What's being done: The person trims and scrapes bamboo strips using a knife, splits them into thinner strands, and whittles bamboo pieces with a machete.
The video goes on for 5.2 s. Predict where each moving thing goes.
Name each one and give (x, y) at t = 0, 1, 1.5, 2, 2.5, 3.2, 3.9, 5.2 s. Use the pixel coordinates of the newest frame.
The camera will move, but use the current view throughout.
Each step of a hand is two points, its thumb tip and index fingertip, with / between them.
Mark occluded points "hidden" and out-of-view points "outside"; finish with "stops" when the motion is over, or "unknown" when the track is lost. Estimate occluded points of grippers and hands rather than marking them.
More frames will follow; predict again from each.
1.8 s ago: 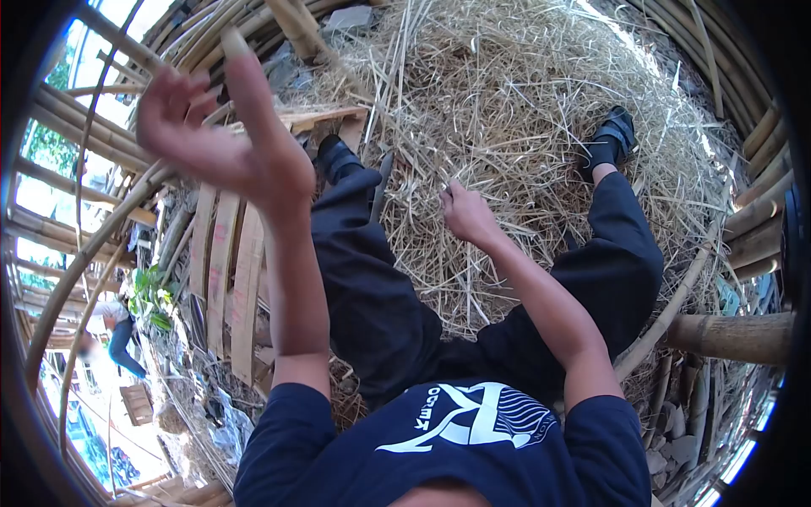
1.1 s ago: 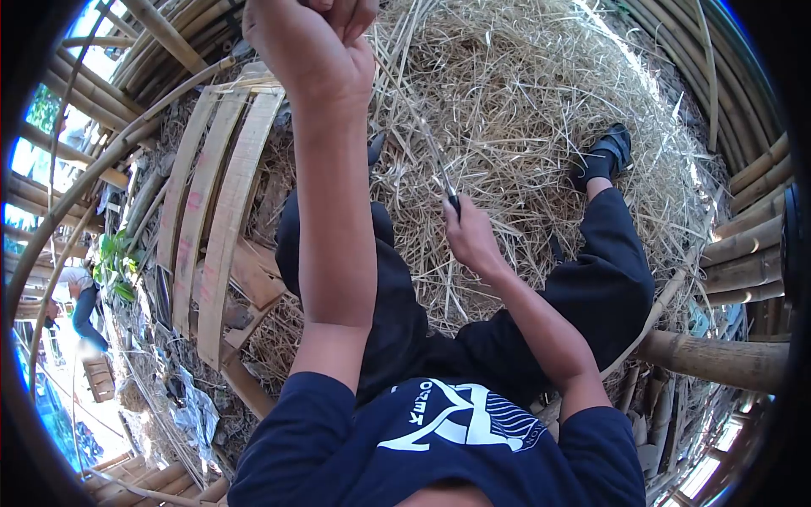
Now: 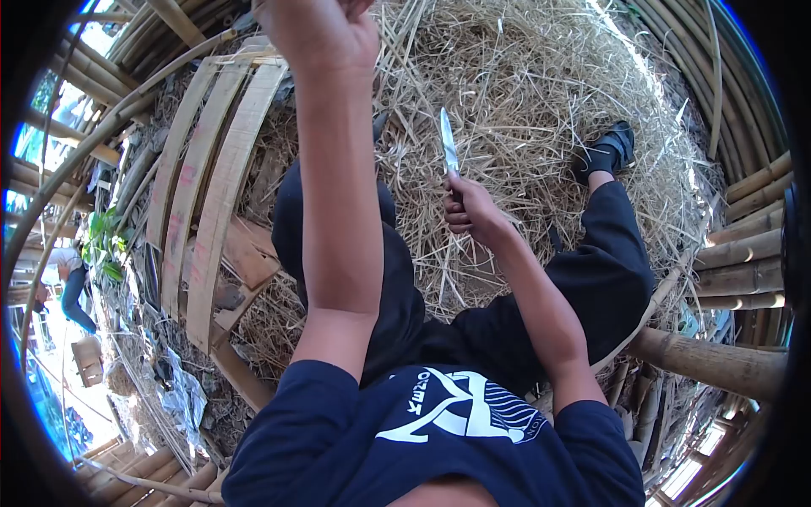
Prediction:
black-handled knife: (450, 158) (449, 171) (463, 172) (485, 108) (469, 176) (445, 163) (482, 110) (472, 134)
long thin bamboo strip: (384, 51) (401, 49) (386, 51) (383, 48) (392, 47) (367, 53) stops
right hand: (450, 171)/(447, 189) (445, 186)/(452, 194) (457, 178)/(457, 175) (480, 146)/(472, 156) (466, 187)/(457, 207) (453, 177)/(444, 201) (484, 140)/(467, 165) (468, 159)/(461, 167)

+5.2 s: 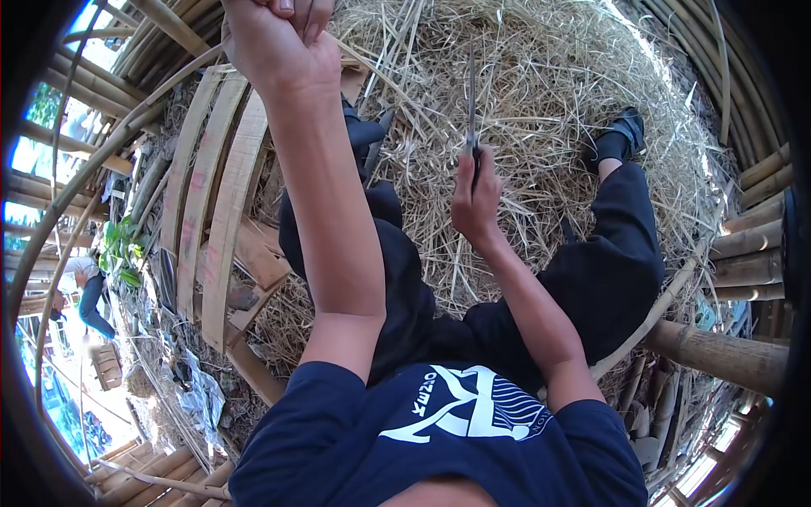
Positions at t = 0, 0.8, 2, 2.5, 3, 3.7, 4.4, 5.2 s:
black-handled knife: (471, 127) (455, 198) (529, 118) (557, 97) (542, 84) (458, 99) (426, 122) (441, 133)
long thin bamboo strip: (355, 56) (340, 49) (264, 143) (300, 179) (395, 202) (433, 167) (407, 159) (420, 182)
left hand: outside outside (30, 274)/(57, 263) (125, 274)/(81, 297) (294, 263)/(271, 232) (404, 218)/(413, 219) (410, 134)/(427, 141) (431, 158)/(452, 161)
right hand: (468, 152)/(463, 161) (462, 214)/(475, 220) (504, 111)/(499, 120) (527, 93)/(517, 108) (502, 97)/(496, 120) (477, 136)/(476, 159) (453, 148)/(475, 149) (475, 153)/(490, 158)

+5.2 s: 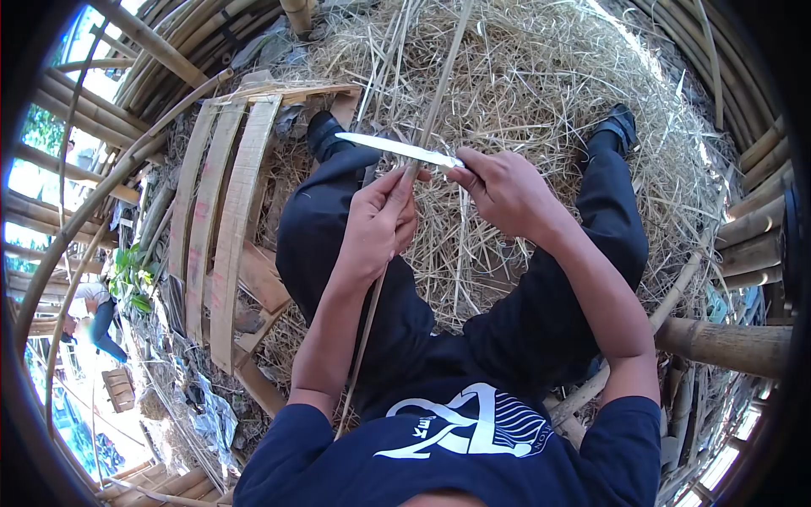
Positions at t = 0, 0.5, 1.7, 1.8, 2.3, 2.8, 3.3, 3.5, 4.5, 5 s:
black-handled knife: (418, 153) (490, 102) (425, 198) (429, 194) (596, 73) (447, 142) (535, 81) (530, 84) (481, 113) (480, 120)
long thin bamboo strip: (400, 203) (387, 206) (392, 221) (396, 228) (357, 268) (365, 267) (249, 266) (212, 287) hidden hidden
left hand: (409, 179)/(431, 179) (383, 204)/(404, 194) (395, 240)/(402, 206) (394, 242)/(401, 211) (348, 308)/(361, 272) (357, 297)/(369, 261) (254, 304)/(267, 288) (221, 317)/(238, 313) (358, 78)/(337, 69) (370, 258)/(378, 255)
right hand: (452, 170)/(470, 172) (514, 129)/(514, 127) (456, 200)/(470, 197) (458, 197)/(475, 191) (584, 62)/(581, 72) (479, 160)/(485, 158) (553, 106)/(557, 122) (553, 111)/(555, 122) (503, 137)/(516, 148) (492, 144)/(505, 155)

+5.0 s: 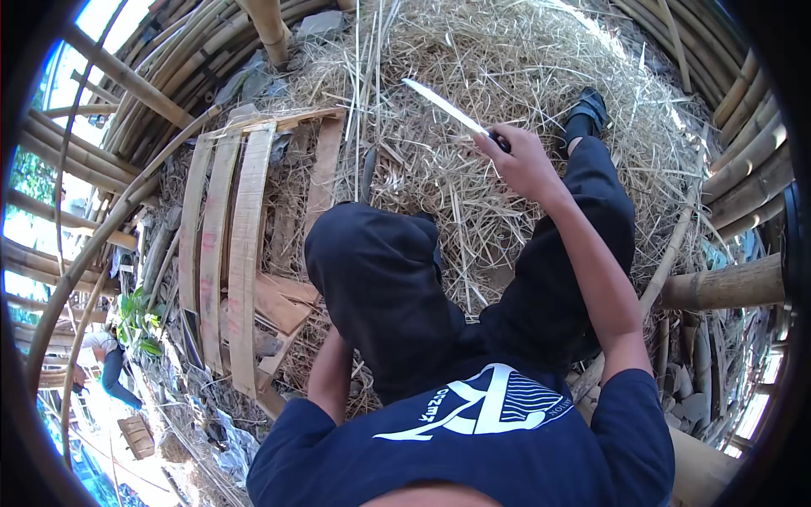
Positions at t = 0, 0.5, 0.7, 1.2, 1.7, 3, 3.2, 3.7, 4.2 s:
black-handled knife: (464, 119) (399, 237) (411, 242) (417, 248) (431, 230) (349, 194) (349, 204) (339, 220) (318, 232)
wide flat bamboo strip: hidden hidden hidden hidden hidden (639, 175) (639, 175) (615, 164) (618, 156)
left hand: (379, 266)/(385, 263) (345, 273)/(365, 266) (343, 279)/(365, 271) (332, 280)/(356, 271) (329, 287)/(356, 276) (345, 189)/(369, 194) (336, 199)/(365, 210) (330, 235)/(373, 230) (331, 262)/(376, 259)
right hand: (477, 138)/(490, 147) (412, 269)/(423, 265) (425, 275)/(432, 273) (429, 283)/(435, 280) (439, 266)/(446, 263) (522, 229)/(515, 222) (602, 194)/(592, 196) (593, 177)/(586, 190) (598, 184)/(592, 189)

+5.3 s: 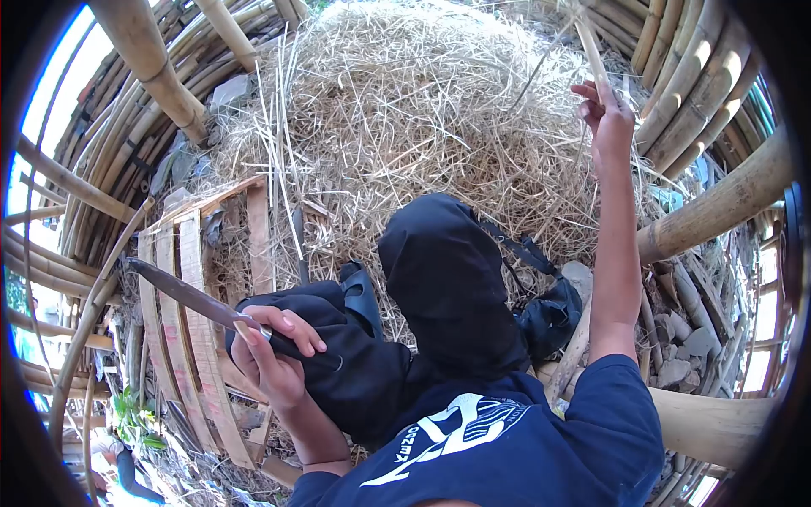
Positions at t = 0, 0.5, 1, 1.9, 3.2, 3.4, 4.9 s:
black-handled knife: (228, 317) (228, 324) (227, 324) (226, 321) (368, 93) (368, 90) (412, 63)
wide flat bamboo strip: (589, 48) (563, 51) (536, 106) (515, 119) (407, 127) (402, 125) (426, 136)
left hand: (237, 335)/(279, 325) (234, 336)/(279, 329) (237, 338)/(281, 331) (240, 336)/(283, 327) (397, 96)/(382, 108) (394, 98)/(379, 106) (424, 70)/(393, 78)
right hand: (605, 84)/(584, 82) (582, 111)/(560, 117) (559, 146)/(547, 152) (539, 150)/(525, 160) (499, 234)/(497, 213) (497, 237)/(494, 216) (485, 239)/(491, 227)

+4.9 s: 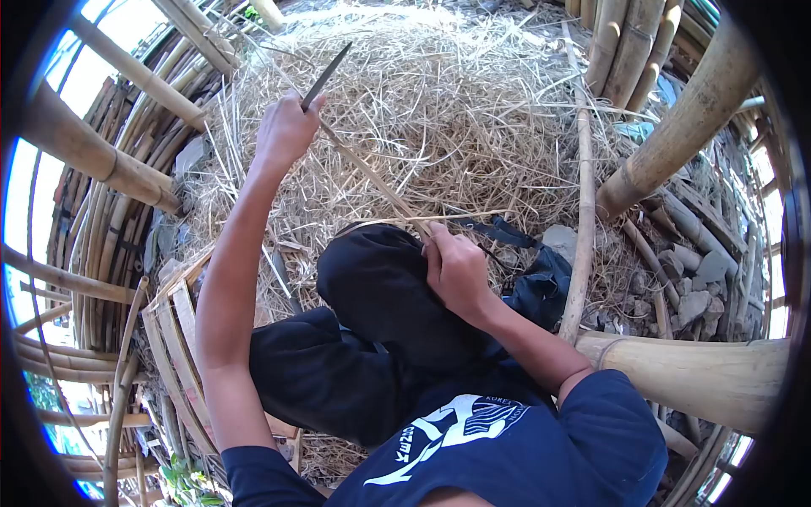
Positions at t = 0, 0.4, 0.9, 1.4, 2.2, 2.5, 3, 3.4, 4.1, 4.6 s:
black-handled knife: (312, 94) (315, 54) (197, 113) (193, 240) (204, 251) (202, 253) (205, 250) (210, 246) (206, 238) (223, 236)
wide flat bamboo strip: (351, 156) (379, 137) (379, 96) (338, 126) stops
short narrow bamboo strip: hidden hidden hidden hidden hidden hidden (510, 205) (513, 175) (291, 141) (232, 169)
left hand: (323, 97)/(301, 113) (333, 48)/(317, 77) (229, 79)/(252, 84) (203, 212)/(225, 219) (217, 226)/(239, 236) (216, 227)/(238, 238) (220, 225)/(242, 238) (228, 224)/(250, 237) (226, 216)/(240, 206) (244, 222)/(250, 233)
right hand: (425, 240)/(428, 226) (432, 233)/(429, 219) (407, 154)/(397, 156) (494, 217)/(499, 218) (498, 199)/(500, 208) (490, 217)/(498, 223) (514, 192)/(505, 196) (530, 152)/(520, 149) (278, 153)/(281, 156) (235, 208)/(248, 197)

